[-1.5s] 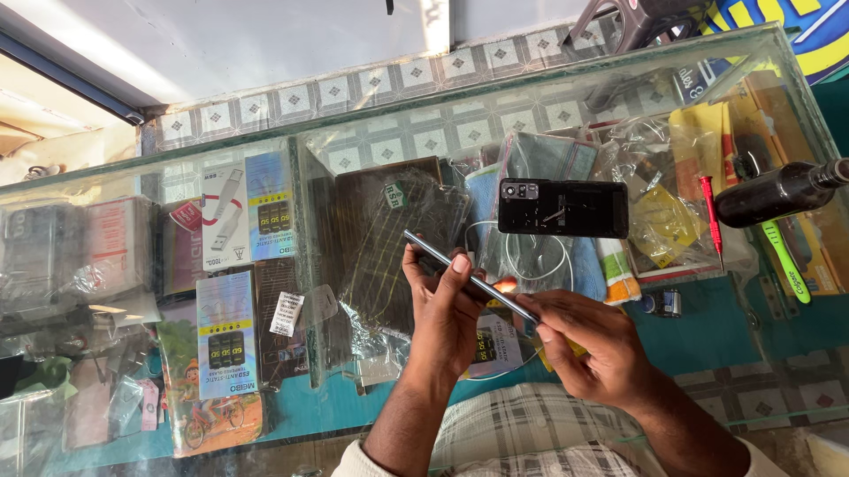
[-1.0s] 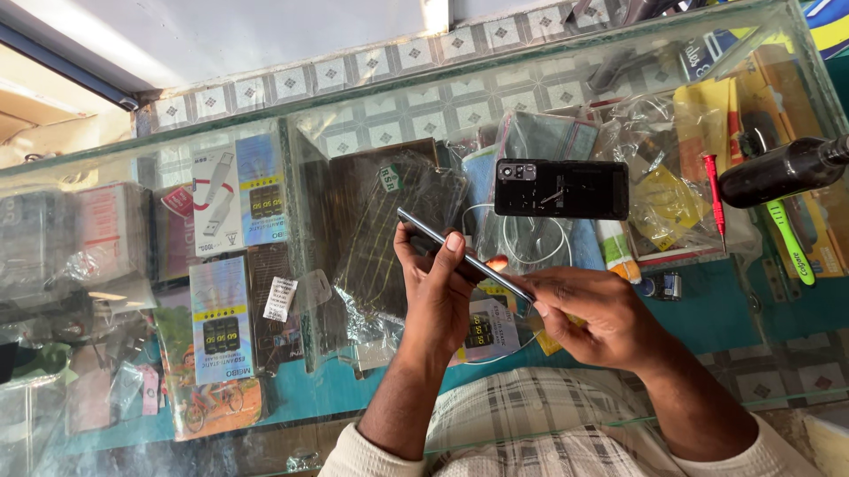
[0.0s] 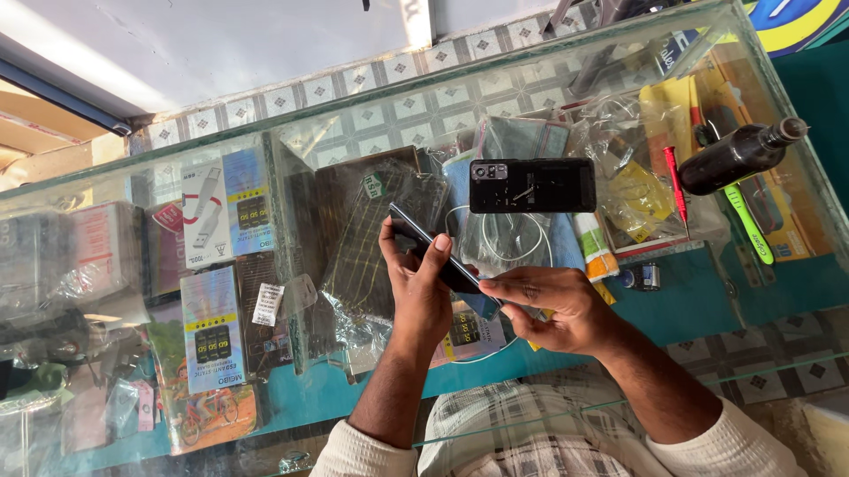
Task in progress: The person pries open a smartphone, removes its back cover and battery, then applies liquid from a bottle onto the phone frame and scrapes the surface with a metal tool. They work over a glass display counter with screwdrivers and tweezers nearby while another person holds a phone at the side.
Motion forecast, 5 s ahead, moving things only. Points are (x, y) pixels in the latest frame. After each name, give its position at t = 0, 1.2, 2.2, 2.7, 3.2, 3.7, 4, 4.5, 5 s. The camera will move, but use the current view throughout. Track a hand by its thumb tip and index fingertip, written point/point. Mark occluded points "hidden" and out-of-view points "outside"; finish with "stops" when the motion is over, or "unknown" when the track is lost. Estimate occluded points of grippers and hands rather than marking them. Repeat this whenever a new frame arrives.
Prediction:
smartphone with black screen: (444, 256) (452, 258) (444, 268) (445, 280) (451, 283) (456, 284) (461, 287) stops
metal tweezers: hidden hidden (759, 266) (661, 294) (642, 358) (642, 359) (618, 364) (626, 368) (674, 308)
left hand: (442, 241)/(400, 214) (439, 242)/(425, 225) (427, 275)/(408, 207) (403, 288)/(416, 226) (405, 291)/(424, 233) (421, 285)/(430, 236) (444, 281)/(440, 248) (455, 282)/(432, 246) (469, 278)/(469, 240)
right hand: (510, 307)/(485, 284) (741, 204)/(759, 200) (757, 273)/(763, 250) (622, 314)/(633, 297) (564, 329)/(570, 310) (564, 328)/(573, 305) (562, 325)/(570, 306) (559, 317)/(568, 305) (575, 306)/(575, 301)

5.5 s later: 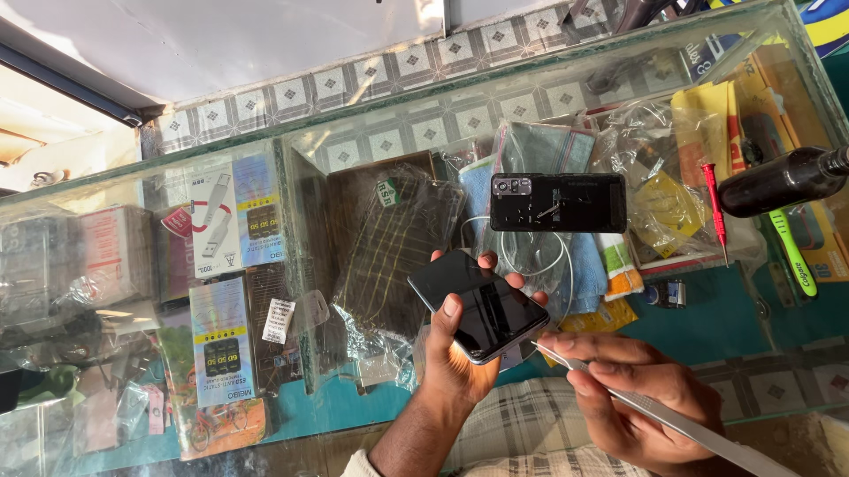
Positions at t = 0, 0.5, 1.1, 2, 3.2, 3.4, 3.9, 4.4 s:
smartphone with black screen: (479, 305) (480, 303) (473, 306) (449, 290) (430, 276) (439, 278) (459, 293) (455, 293)
metal tweezers: (663, 413) (654, 400) (654, 409) (552, 254) (620, 185) (646, 186) (685, 218) (686, 232)
left hand: (452, 299)/(448, 247) (454, 298)/(446, 248) (472, 311)/(428, 239) (472, 287)/(371, 241) (391, 260)/(367, 229) (407, 255)/(407, 237) (450, 269)/(406, 234) (442, 254)/(412, 239)
right hand: (581, 375)/(600, 356) (580, 363)/(595, 346) (586, 380)/(600, 360) (545, 294)/(539, 308) (605, 211)/(613, 222) (635, 216)/(638, 208) (689, 252)/(707, 230) (516, 354)/(494, 321)

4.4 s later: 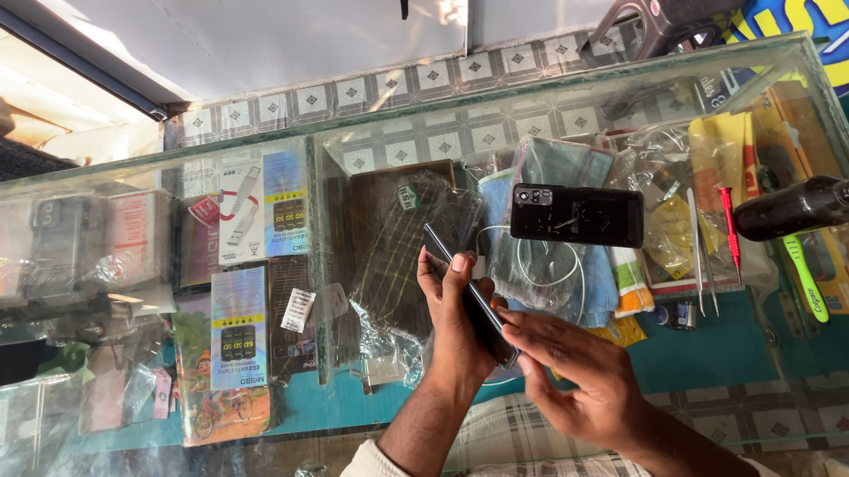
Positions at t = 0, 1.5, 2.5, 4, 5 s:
smartphone with black screen: (470, 297) (469, 290) (487, 291) (541, 319) (553, 346)
left hand: (459, 258)/(429, 243) (469, 260)/(407, 246) (528, 281)/(451, 219) (576, 346)/(523, 248) (568, 376)/(552, 301)
right hand: (526, 361)/(508, 325) (533, 350)/(527, 312) (541, 367)/(528, 352) (593, 312)/(583, 275) (618, 352)/(595, 321)

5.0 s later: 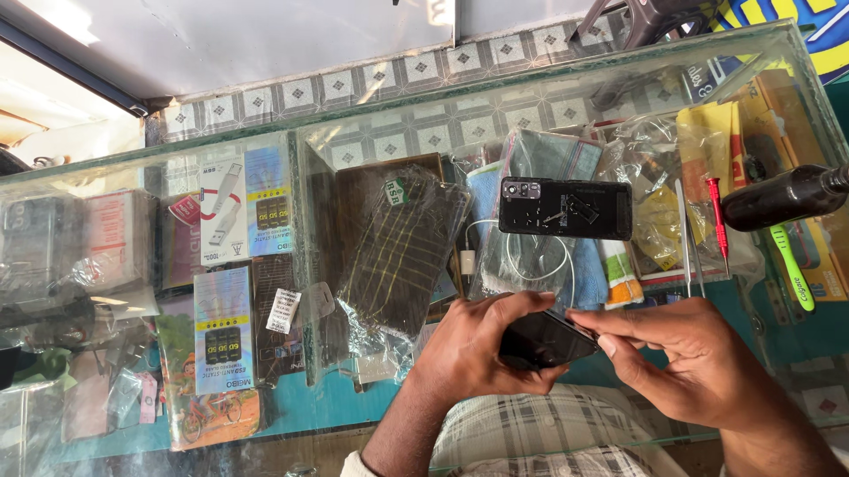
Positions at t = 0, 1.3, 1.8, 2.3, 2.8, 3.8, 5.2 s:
smartphone with black screen: (544, 341) (554, 353) (555, 357) (559, 357) (557, 373) (498, 302) (534, 321)
left hand: (558, 370)/(542, 296) (557, 388)/(567, 306) (557, 388)/(571, 311) (556, 395)/(570, 311) (557, 362)/(530, 358) (442, 263)/(441, 223) (499, 335)/(503, 309)
right hand: (608, 345)/(585, 314) (610, 368)/(586, 332) (615, 373)/(588, 344) (612, 374)/(587, 342) (572, 421)/(549, 341) (528, 371)/(541, 296) (577, 362)/(569, 299)

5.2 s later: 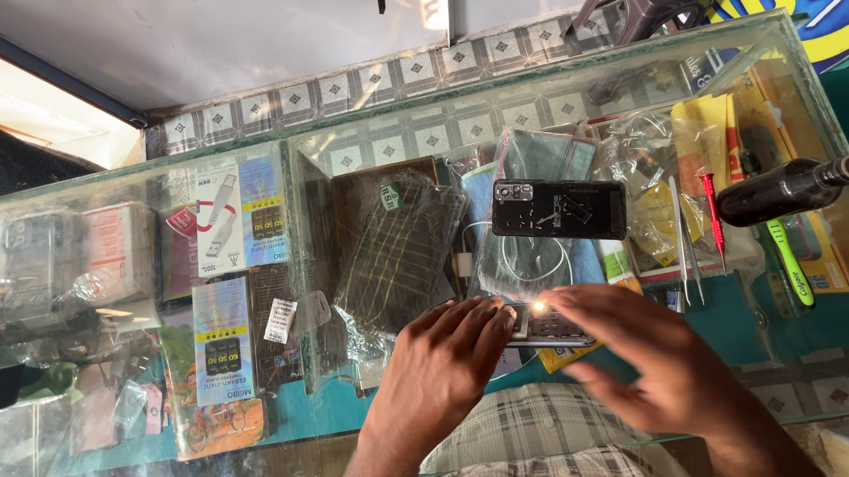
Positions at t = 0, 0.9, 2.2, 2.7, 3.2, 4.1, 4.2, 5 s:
smartphone with black screen: (531, 323) (507, 291) (512, 286) (513, 287) (513, 287) (500, 285) (496, 304) (488, 299)
left hand: (496, 338)/(500, 312) (460, 284)/(443, 237) (482, 289)/(460, 242) (485, 289)/(462, 242) (485, 289)/(462, 242) (453, 275)/(419, 234) (474, 292)/(421, 235) (528, 322)/(472, 254)
right hand: (575, 363)/(564, 300) (548, 316)/(528, 285) (508, 331)/(546, 260) (510, 332)/(549, 262) (509, 333)/(547, 264) (525, 336)/(541, 307) (518, 350)/(539, 335) (532, 341)/(526, 322)

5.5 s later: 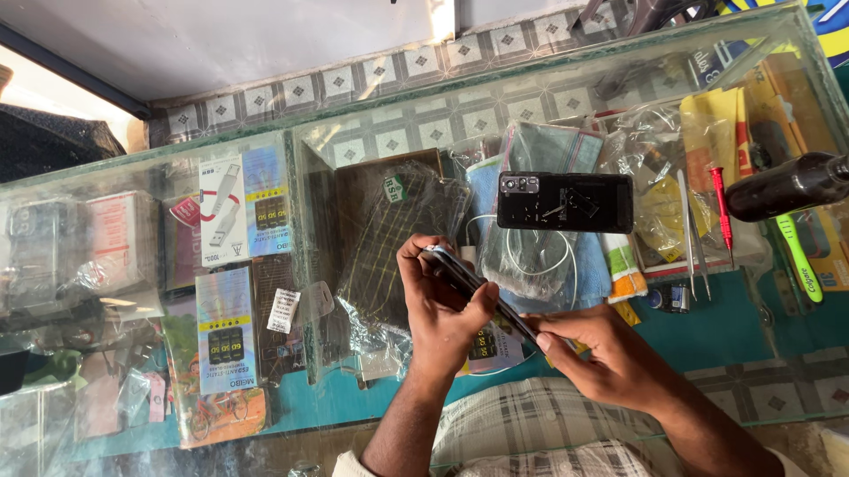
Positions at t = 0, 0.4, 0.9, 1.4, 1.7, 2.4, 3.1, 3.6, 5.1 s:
smartphone with black screen: (484, 295) (482, 295) (482, 291) (481, 286) (475, 277) (467, 282) (457, 286) (494, 267) (527, 295)
left hand: (494, 286)/(440, 241) (492, 278)/(440, 237) (489, 275)/(442, 239) (473, 266)/(428, 236) (489, 275)/(406, 218) (474, 270)/(411, 217) (442, 276)/(410, 217) (465, 256)/(438, 239) (562, 351)/(495, 237)
right hand: (537, 338)/(521, 325) (546, 356)/(540, 345) (542, 358)/(529, 322) (543, 347)/(528, 307) (547, 344)/(524, 297) (539, 345)/(521, 302) (532, 344)/(531, 320) (578, 304)/(568, 296) (578, 280)/(558, 267)

